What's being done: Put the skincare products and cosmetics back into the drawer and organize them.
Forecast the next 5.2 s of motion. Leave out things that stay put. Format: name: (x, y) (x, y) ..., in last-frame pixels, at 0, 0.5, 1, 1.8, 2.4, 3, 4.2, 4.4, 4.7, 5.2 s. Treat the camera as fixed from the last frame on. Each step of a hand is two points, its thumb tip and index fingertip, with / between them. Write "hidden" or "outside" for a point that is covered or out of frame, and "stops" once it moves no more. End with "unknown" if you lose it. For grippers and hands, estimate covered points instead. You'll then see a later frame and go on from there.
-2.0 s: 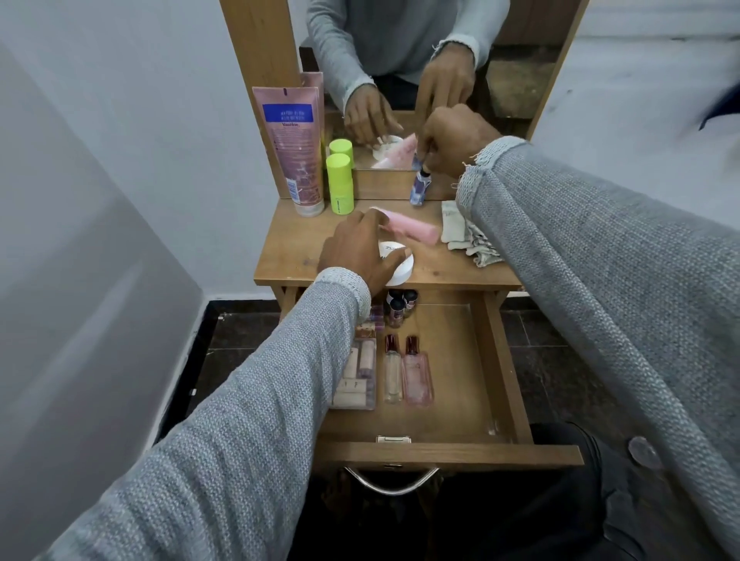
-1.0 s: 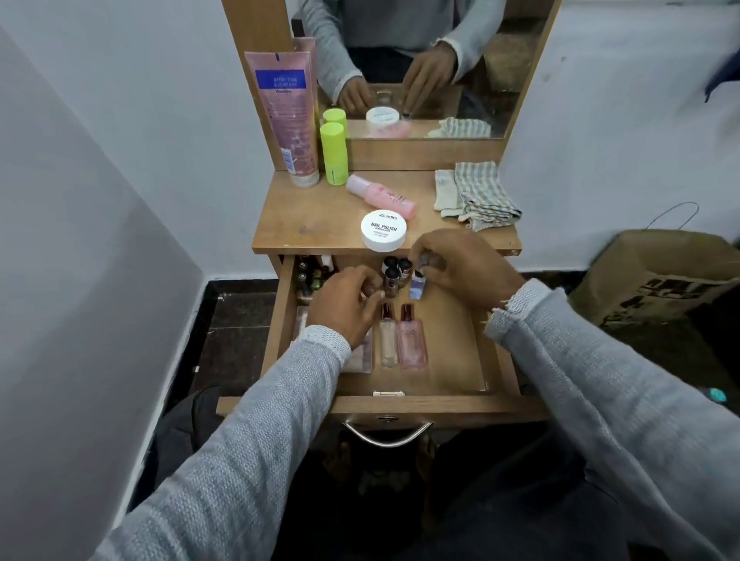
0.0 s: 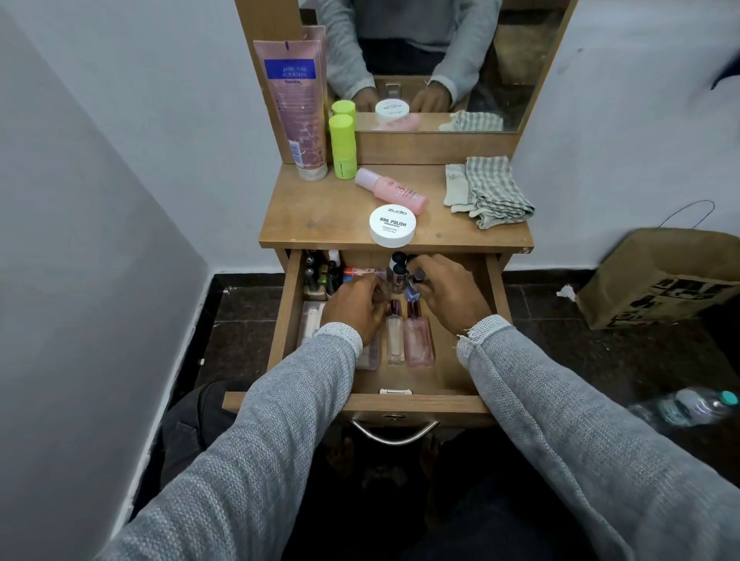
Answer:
small blue bottle with black cap: (413, 289) (414, 280) (417, 277) (414, 275) (415, 271) (414, 272) stops
lime green bottle: (343, 147) (343, 147) (343, 147) (343, 147) (343, 147) (343, 147) (343, 147) (343, 146) (342, 145) (408, 157)
left hand: (381, 304)/(385, 294) (385, 308)/(388, 298) (385, 308)/(388, 296) (388, 298)/(388, 281) (403, 281)/(393, 271) (398, 287)/(390, 273) (338, 171)/(337, 167) (333, 174)/(330, 170) (332, 180)/(332, 177) (375, 224)/(377, 218)
right hand: (419, 288)/(410, 269) (412, 299)/(412, 274) (407, 294)/(421, 280) (405, 295)/(418, 285) (406, 295)/(421, 289) (402, 295)/(415, 275) (344, 137)/(355, 105) (335, 136)/(345, 110) (336, 133)/(347, 111) (407, 141)/(419, 121)

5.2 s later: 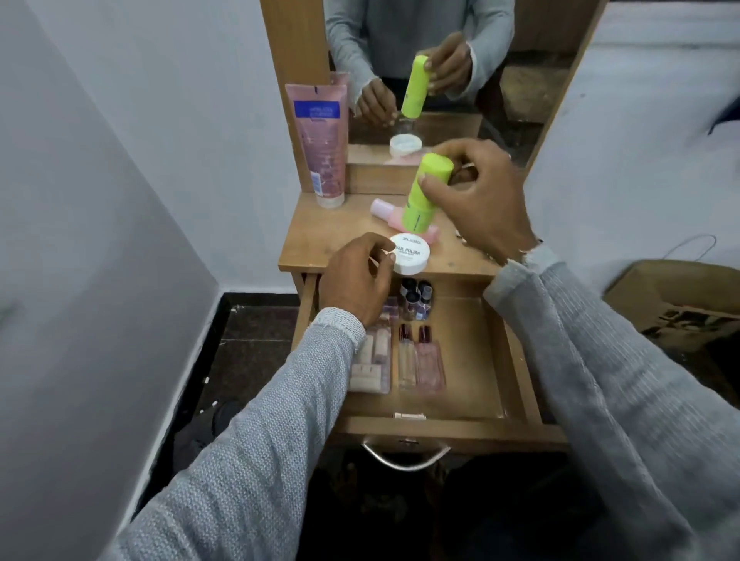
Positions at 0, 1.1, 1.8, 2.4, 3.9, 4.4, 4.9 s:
lime green bottle: (425, 193) (451, 307) (446, 298) stops
small pink bottle with pale cap: (400, 219) (400, 219) (400, 219) (400, 219) (443, 201) (474, 318) (463, 328)
left hand: (391, 253)/(393, 248) (403, 326)/(406, 319) (397, 322)/(400, 314) (391, 317)/(392, 310) (385, 306)/(385, 298) (397, 313)/(398, 308) (399, 320)/(403, 313)
right hand: (425, 179)/(436, 161) (440, 316)/(456, 302) (434, 317)/(445, 310) (451, 329)/(462, 316) (440, 212)/(455, 217) (471, 330)/(491, 325) (463, 328)/(481, 319)

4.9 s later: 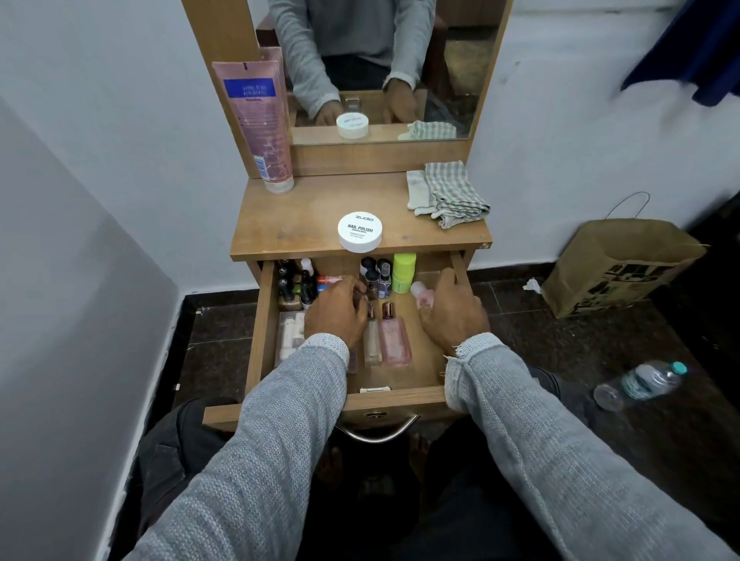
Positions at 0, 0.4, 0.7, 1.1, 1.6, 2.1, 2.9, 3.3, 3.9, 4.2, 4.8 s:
slim clear perfume bottle: (371, 338) (371, 338) (371, 338) (371, 338) (371, 338) (372, 336) (393, 330) (397, 328) stops
pink glass perfume bottle: (393, 337) (393, 337) (393, 337) (393, 337) (393, 337) (392, 337) (413, 330) (415, 329) stops
left hand: (361, 296)/(364, 289) (363, 296)/(365, 290) (361, 298)/(365, 291) (363, 304)/(367, 295) (360, 308)/(365, 293) (373, 353)/(373, 305) (395, 354)/(391, 303) (402, 352)/(396, 300) stops
right hand: (423, 297)/(439, 286) (428, 308)/(432, 290) (429, 323)/(425, 288) (437, 324)/(430, 285) (431, 330)/(416, 301) (404, 372)/(392, 314) (423, 350)/(404, 305) (427, 339)/(409, 300) (422, 351)/(407, 307) (420, 353)/(407, 306) (406, 359)/(405, 303)

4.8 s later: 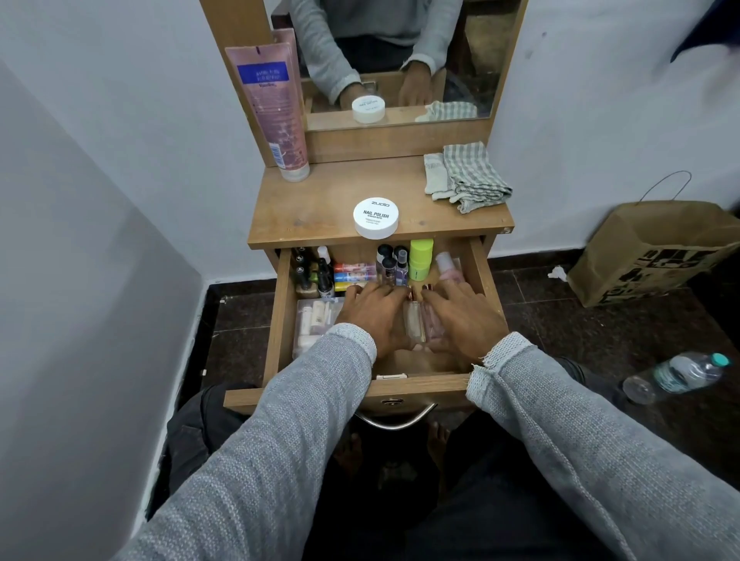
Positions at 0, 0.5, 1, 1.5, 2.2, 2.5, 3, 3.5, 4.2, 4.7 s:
round white nail polish remover jar: (376, 217) (375, 216) (376, 216) (395, 249) (398, 281) (396, 300) (373, 316) (372, 317) (324, 327) (315, 325)
left hand: (422, 344)/(408, 289) (358, 287)/(361, 255) (359, 321)/(361, 281) (364, 360)/(370, 303) (345, 319)/(351, 277) (325, 304)/(342, 272) (313, 297)/(337, 270) (315, 287)/(335, 270) (300, 288)/(323, 269) (301, 287)/(324, 268)
right hand: (423, 346)/(422, 290) (374, 230)/(380, 183) (363, 234)/(372, 187) (384, 274)/(387, 217) (382, 302)/(392, 252) (393, 323)/(387, 265) (370, 343)/(362, 284) (367, 338)/(365, 281) (332, 352)/(326, 300) (321, 352)/(323, 305)

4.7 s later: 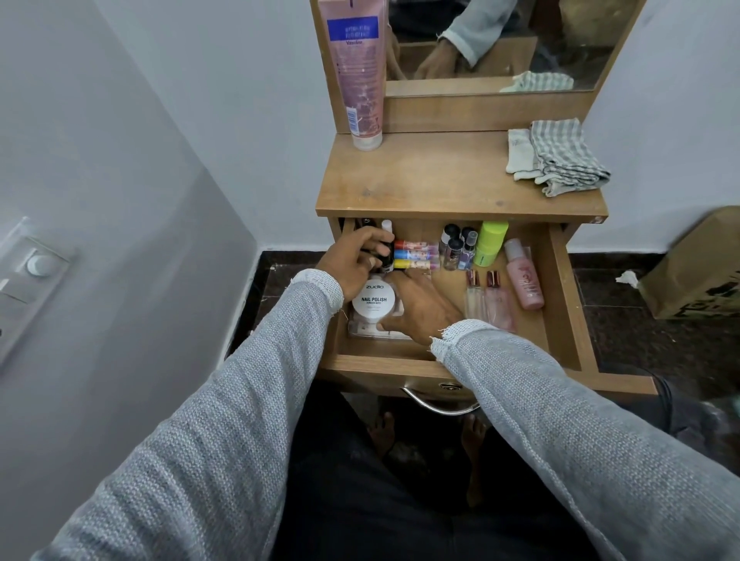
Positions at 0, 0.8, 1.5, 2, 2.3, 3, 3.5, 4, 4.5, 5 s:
large pink tube with blue label: (358, 72) (358, 72) (358, 67) (361, 63) (414, 75) (465, 279) (459, 333) (466, 329) (471, 320) (473, 338)
left hand: (364, 259)/(390, 242) (369, 253)/(394, 233) (371, 218)/(386, 193) (366, 214)/(381, 190) (380, 210)/(376, 184) (424, 325)/(421, 274) (414, 345)/(422, 306) (414, 347)/(426, 309) (424, 331)/(433, 297) (432, 350)/(442, 316)
right hand: (377, 327)/(382, 281) (383, 307)/(394, 269) (368, 58)/(392, 33) (359, 50)/(373, 27) (423, 72)/(440, 51) (491, 271)/(489, 266) (494, 348)/(496, 318) (507, 336)/(505, 313) (507, 314)/(502, 292) (525, 335)/(518, 311)

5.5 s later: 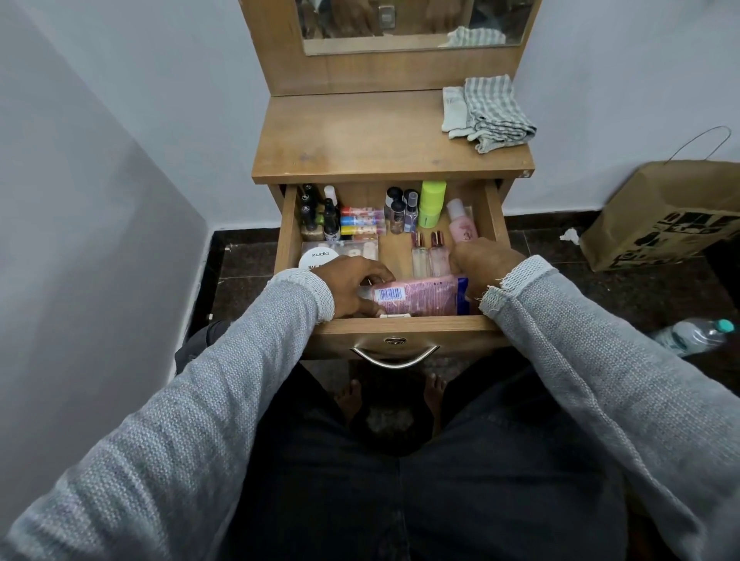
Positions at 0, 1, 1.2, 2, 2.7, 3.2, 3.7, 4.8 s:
large pink tube with blue label: (420, 296) (401, 269) (393, 287) (403, 299) (403, 299) (405, 302) (399, 306) (399, 306)
left hand: (381, 310)/(392, 278) (376, 266)/(379, 250) (360, 296)/(365, 279) (359, 293)/(358, 287) (359, 288)/(363, 269) (360, 288)/(367, 278) (391, 335)/(392, 304) (363, 325)/(371, 332)
right hand: (465, 293)/(460, 276) (364, 248)/(362, 224) (398, 278)/(392, 252) (433, 310)/(414, 284) (431, 296)/(417, 275) (429, 292)/(420, 276) (410, 295)/(418, 294) (400, 282)/(416, 300)

